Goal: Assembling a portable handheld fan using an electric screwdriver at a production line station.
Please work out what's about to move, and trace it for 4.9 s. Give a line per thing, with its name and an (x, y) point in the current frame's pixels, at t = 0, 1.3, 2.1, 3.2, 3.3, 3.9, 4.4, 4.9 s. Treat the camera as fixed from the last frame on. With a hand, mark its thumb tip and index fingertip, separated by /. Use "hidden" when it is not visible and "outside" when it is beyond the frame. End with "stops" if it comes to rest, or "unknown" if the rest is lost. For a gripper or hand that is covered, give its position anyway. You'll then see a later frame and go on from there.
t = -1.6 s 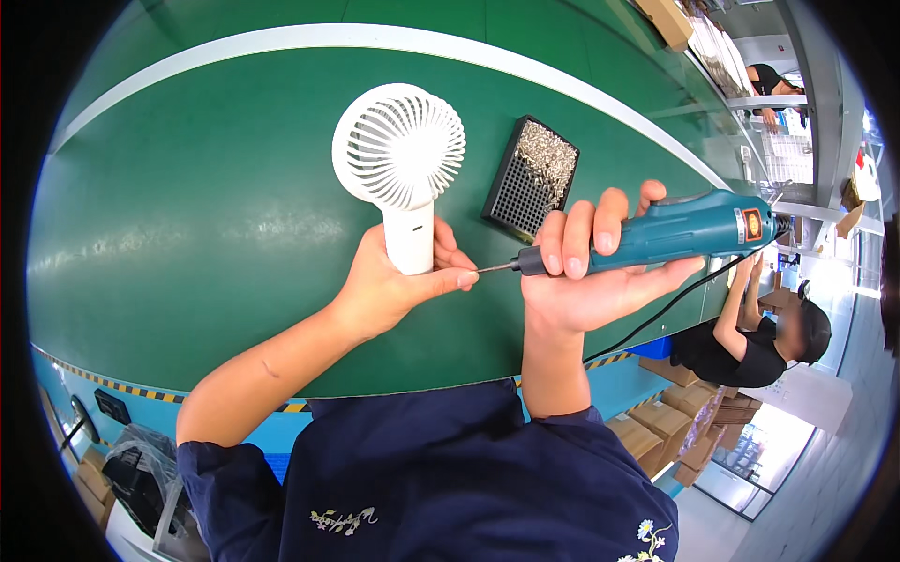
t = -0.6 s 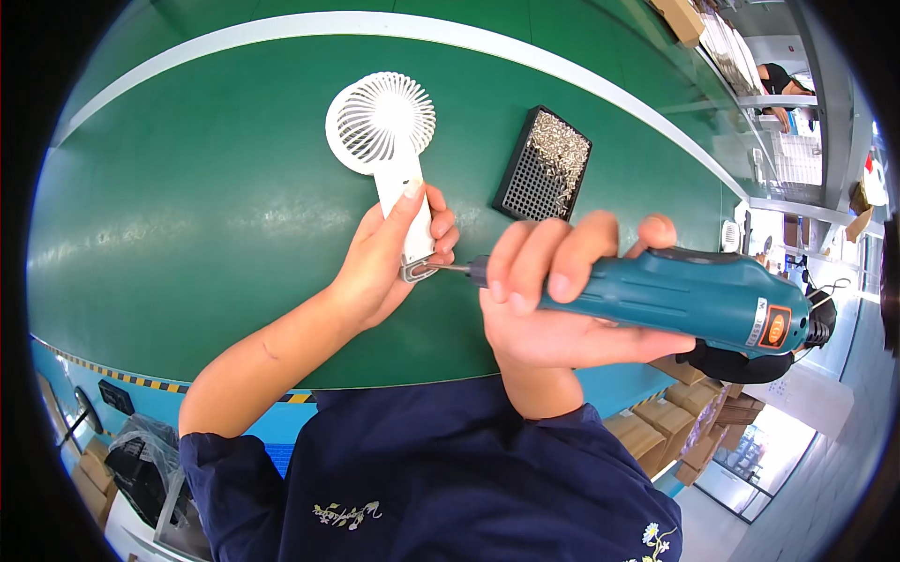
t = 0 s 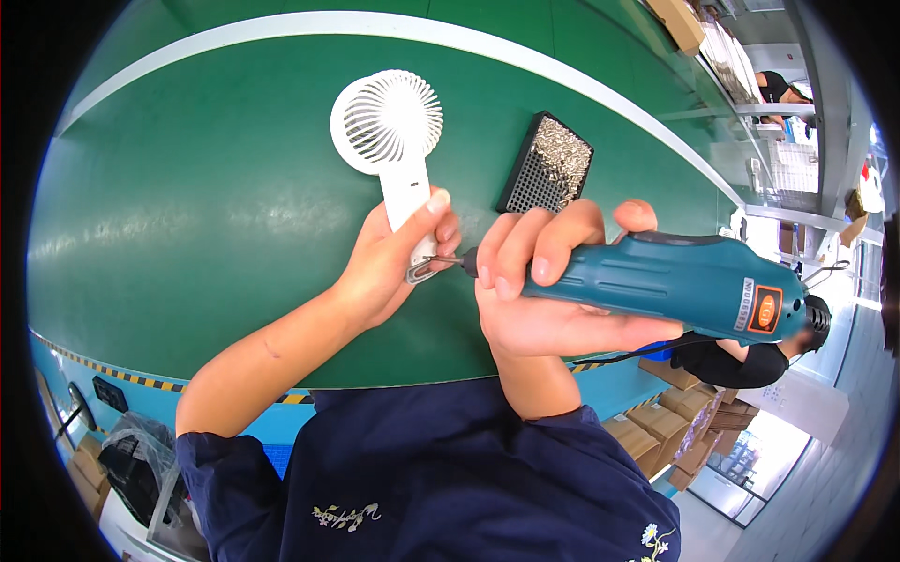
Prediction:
white handheld fan: (401, 169) (378, 170) (373, 171) (360, 174) (368, 177) (332, 217) (341, 237) (546, 162)
teal electric screwdriver: (654, 281) (649, 230) (629, 268) (495, 231) (487, 233) (529, 305) (525, 330) (585, 264)
left hand: (437, 197)/(445, 210) (455, 236)/(439, 190) (401, 178)/(423, 200) (387, 192)/(426, 208) (383, 186)/(420, 203) (358, 204)/(377, 245) (349, 230)/(374, 270) (441, 315)/(458, 269)
right hand: (680, 349)/(634, 201) (693, 263)/(656, 179) (661, 341)/(612, 193) (429, 280)/(430, 270) (423, 284)/(422, 283) (424, 341)/(427, 332) (412, 374)/(421, 348) (550, 269)/(533, 264)

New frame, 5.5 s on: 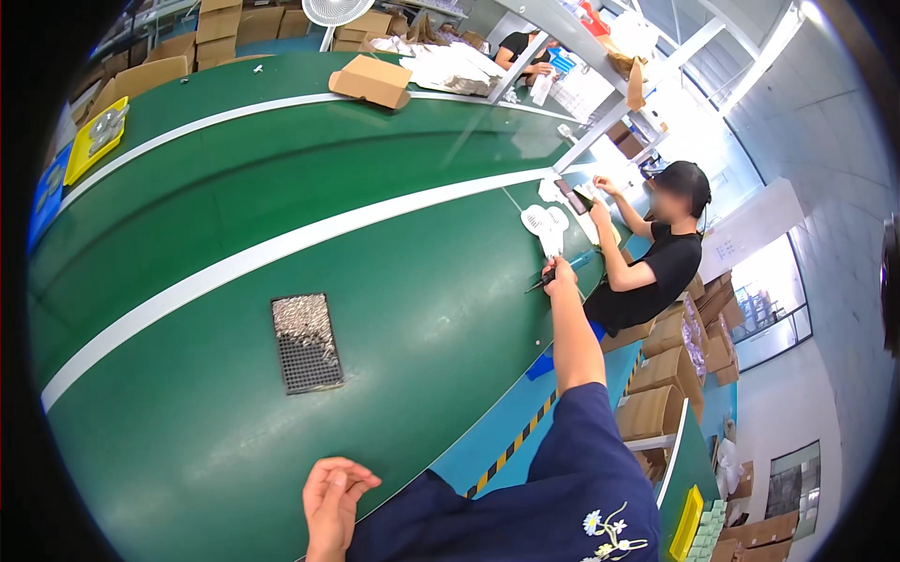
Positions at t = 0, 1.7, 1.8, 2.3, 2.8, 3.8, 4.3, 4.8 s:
teal electric screwdriver: (565, 270) (535, 267) (548, 272) (564, 283) (554, 283) stops
left hand: (342, 471)/(353, 464) outside/(543, 561) outside/(451, 540) unknown
right hand: (557, 254)/(555, 257) (539, 249)/(526, 251) (553, 255)/(541, 257) (566, 266)/(554, 269) (560, 266)/(550, 270) stops

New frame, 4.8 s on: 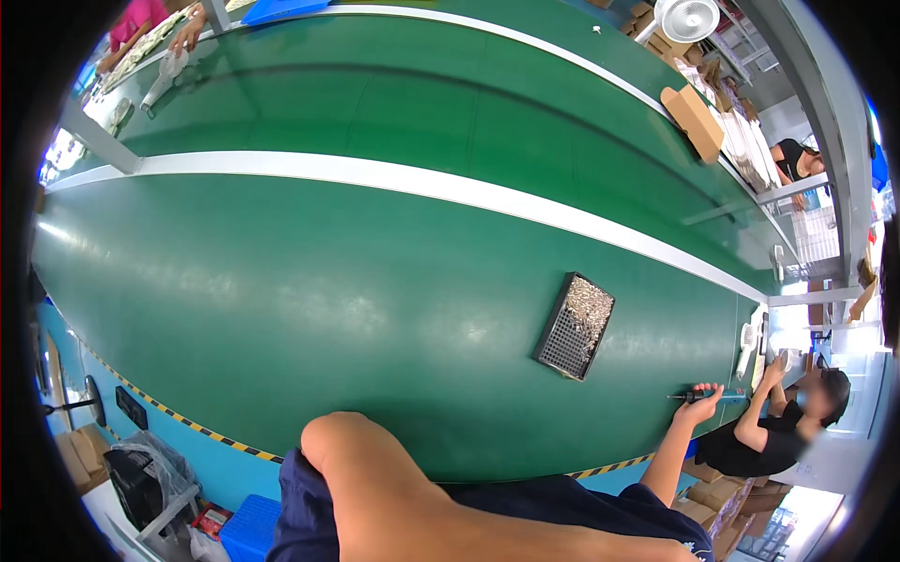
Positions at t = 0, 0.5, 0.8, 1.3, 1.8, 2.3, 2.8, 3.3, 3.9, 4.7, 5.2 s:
left hand: (464, 201)/(727, 286) (430, 264)/(716, 331) (380, 293)/(711, 348) (353, 350)/(734, 397) (612, 387)/(820, 470) (631, 446)/(812, 519) (425, 528)/(757, 549) unknown

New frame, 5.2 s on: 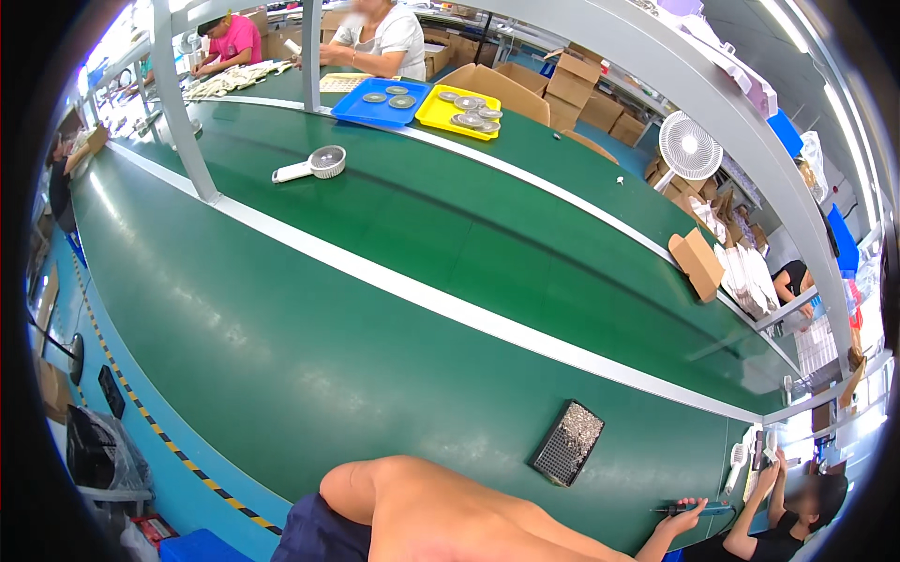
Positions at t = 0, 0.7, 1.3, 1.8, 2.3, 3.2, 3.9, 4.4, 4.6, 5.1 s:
teal electric screwdriver: (693, 510) (692, 505) hidden hidden (699, 461) (667, 460) (643, 460) (643, 466) stops
white handheld fan: (312, 166) (312, 166) (312, 166) (325, 185) (520, 383) (487, 404) (482, 435) (483, 429) (478, 422) (477, 422)
left hand: outside (557, 477)/(646, 364) (305, 201)/(303, 176) (331, 201)/(324, 189) (479, 392)/(489, 377) (514, 447)/(514, 422) (519, 493)/(520, 470) (520, 489)/(518, 464) (522, 481)/(517, 457) (521, 480)/(517, 453)
right hand: (707, 498)/(699, 495) (706, 496)/(691, 494) (706, 490)/(691, 486) (718, 498)/(705, 480) (714, 488)/(709, 429) (677, 489)/(661, 425) (681, 471)/(656, 422) (680, 477)/(654, 426) (682, 482)/(661, 430) (680, 484)/(661, 432)

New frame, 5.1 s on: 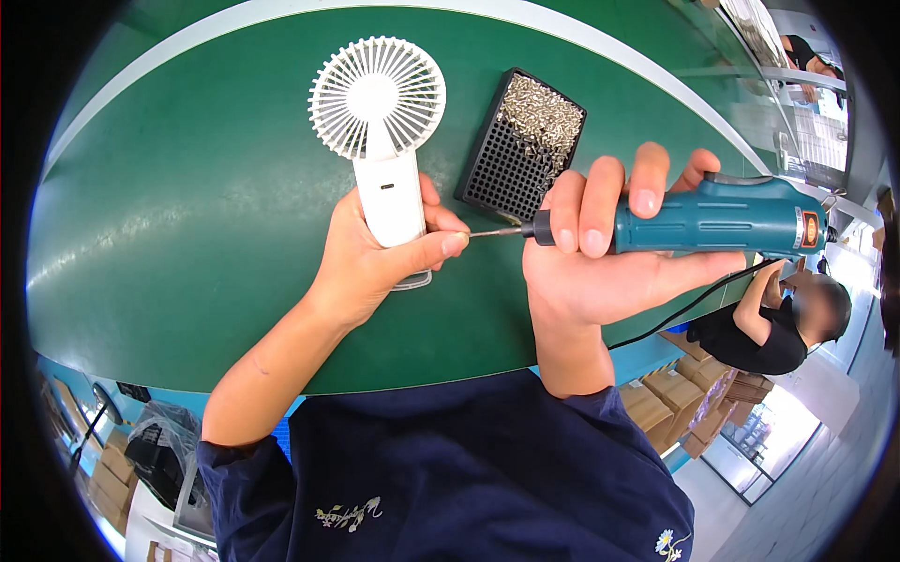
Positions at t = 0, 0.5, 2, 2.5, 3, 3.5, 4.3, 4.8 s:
teal electric screwdriver: (689, 222) (694, 273) (714, 281) (716, 271) (716, 248) (711, 262) (675, 210) (710, 249)
white handheld fan: (384, 155) (369, 147) (354, 150) (364, 145) (371, 144) (382, 162) (410, 190) (428, 160)
left hand: (453, 241)/(436, 191) (395, 168)/(427, 176) (363, 153)/(403, 169) (352, 146)/(398, 166) (380, 157)/(415, 164) (453, 240)/(434, 193) (458, 269)/(442, 220) (452, 194)/(467, 192)
right hand: (742, 269)/(719, 152) (746, 334)/(740, 184) (731, 360)/(753, 207) (732, 343)/(744, 196) (720, 310)/(717, 175) (742, 320)/(749, 201) (698, 264)/(628, 158) (744, 301)/(728, 172)

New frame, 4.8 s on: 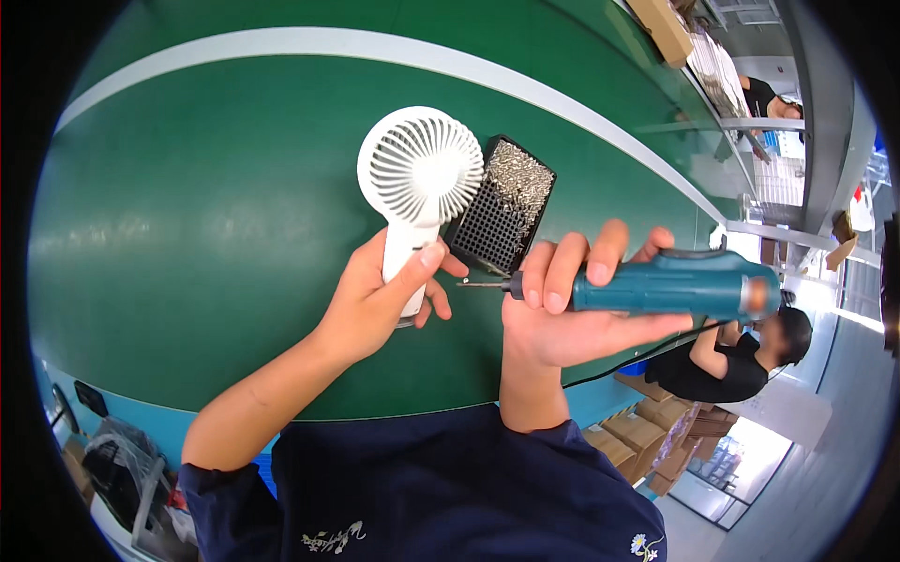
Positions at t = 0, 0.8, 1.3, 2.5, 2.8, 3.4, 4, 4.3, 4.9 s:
teal electric screwdriver: (654, 288) (641, 291) (646, 269) (643, 278) (633, 264) (629, 349) (581, 386) (593, 387) (578, 395)
white handheld fan: (415, 214) (365, 221) (379, 209) (374, 215) (369, 222) (376, 209) stops
left hand: (435, 246)/(444, 244) (419, 286)/(402, 247) (429, 278)/(415, 236) (427, 290)/(412, 245) (424, 291)/(408, 250) (396, 225)/(418, 234) (375, 218)/(417, 234) (378, 218)/(417, 232) (381, 221)/(419, 232)
right hand: (688, 328)/(668, 224) (653, 346)/(621, 237) (660, 316)/(625, 215) (655, 320)/(634, 232) (651, 309)/(617, 219) (664, 399)/(656, 289) (623, 429)/(582, 320) (628, 443)/(597, 325) (605, 434)/(553, 332)

